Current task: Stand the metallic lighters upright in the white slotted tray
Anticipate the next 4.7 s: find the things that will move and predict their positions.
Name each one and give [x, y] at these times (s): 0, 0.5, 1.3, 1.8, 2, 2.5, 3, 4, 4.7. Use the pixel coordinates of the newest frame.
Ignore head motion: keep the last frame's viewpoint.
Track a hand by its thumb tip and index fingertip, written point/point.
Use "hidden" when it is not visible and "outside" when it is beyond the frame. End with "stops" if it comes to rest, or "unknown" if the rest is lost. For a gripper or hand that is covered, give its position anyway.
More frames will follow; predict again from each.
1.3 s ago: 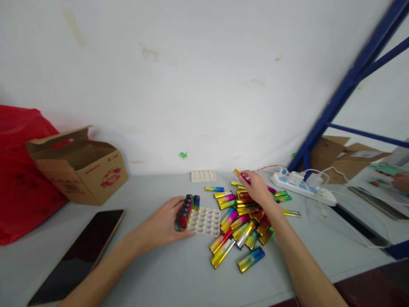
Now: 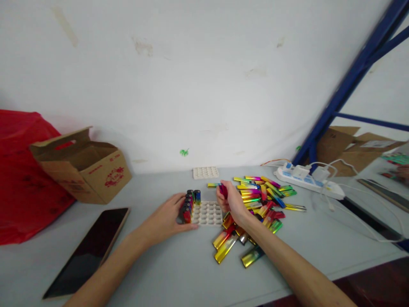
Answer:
magenta and gold lighter: [223, 191] [203, 197] [195, 202] stops
silver and gold lighter: hidden hidden hidden hidden hidden [245, 186] [229, 180] [225, 188] [200, 204]
right hand: [216, 176]/[222, 198] [198, 198]/[202, 201] [187, 206]/[201, 209] [248, 177]/[244, 178] [247, 183]/[243, 182] [246, 186]/[243, 186] [226, 177]/[230, 180] [216, 183]/[227, 195] [194, 203]/[207, 210]

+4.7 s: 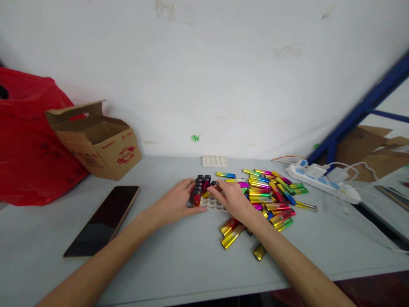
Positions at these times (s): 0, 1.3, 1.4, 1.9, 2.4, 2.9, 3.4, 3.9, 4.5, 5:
blue and gold lighter: [226, 175] [225, 174] [225, 175] [227, 170] [235, 181] [235, 181] [216, 189] [210, 193] [206, 193] [206, 193]
right hand: [202, 189]/[214, 197] [223, 176]/[221, 178] [228, 176]/[224, 176] [230, 170]/[228, 172] [233, 163]/[231, 172] [222, 175]/[232, 188] [206, 188]/[217, 197] [199, 198]/[207, 197] [241, 174]/[245, 190] [261, 254]/[247, 246]

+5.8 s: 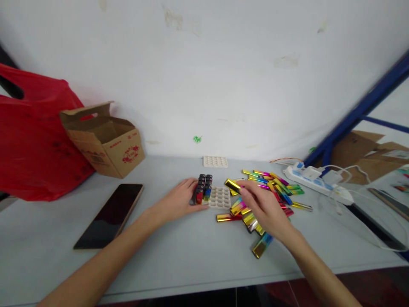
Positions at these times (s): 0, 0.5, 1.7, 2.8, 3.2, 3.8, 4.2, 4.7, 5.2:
silver and gold lighter: [235, 186] [230, 177] [229, 178] [209, 198] stops
red and gold lighter: hidden hidden hidden hidden hidden [258, 185] [250, 174] [238, 176] [235, 179]
right hand: [237, 189]/[230, 189] [228, 161]/[224, 173] [224, 168]/[220, 182] [201, 198]/[209, 197] [196, 201]/[210, 200] [253, 188]/[251, 187] [249, 174]/[247, 178] [224, 172]/[231, 182] [231, 162]/[232, 184]

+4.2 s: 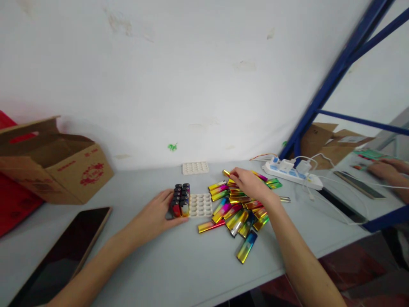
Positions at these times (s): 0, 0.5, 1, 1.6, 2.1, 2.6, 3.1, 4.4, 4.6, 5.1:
red and gold lighter: [231, 176] [214, 182] [209, 187] [199, 190] [192, 192] [194, 191] stops
silver and gold lighter: hidden hidden hidden hidden hidden [220, 185] [216, 186] [214, 180] [213, 185] [204, 191]
right hand: [229, 176]/[229, 181] [201, 180]/[212, 188] [206, 168]/[212, 190] unknown

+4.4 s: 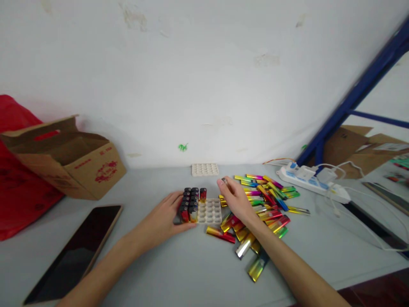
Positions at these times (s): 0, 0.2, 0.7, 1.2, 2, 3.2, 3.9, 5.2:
silver and gold lighter: [225, 184] [224, 190] [212, 198] [205, 203] stops
magenta and gold lighter: hidden hidden hidden hidden hidden [237, 185] [233, 201] [208, 207]
right hand: [214, 179]/[225, 192] [213, 186]/[227, 198] [206, 189]/[216, 201] [198, 202]/[206, 202] [252, 195]/[251, 194] [239, 181]/[238, 186] [224, 176]/[222, 184] [200, 201]/[212, 209]

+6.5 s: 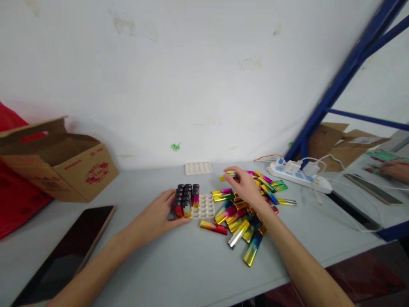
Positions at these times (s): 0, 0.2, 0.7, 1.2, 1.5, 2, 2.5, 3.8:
silver and gold lighter: [229, 177] [222, 187] [216, 190] [210, 188] [207, 200] [196, 205] stops
blue and gold lighter: hidden hidden hidden hidden hidden hidden [244, 175] [234, 172]
right hand: [222, 174]/[223, 176] [214, 172]/[220, 183] [208, 174]/[219, 196] [204, 182]/[206, 193] [198, 196]/[208, 203] [188, 208]/[200, 207] [241, 174]/[240, 168] [228, 171]/[230, 173]

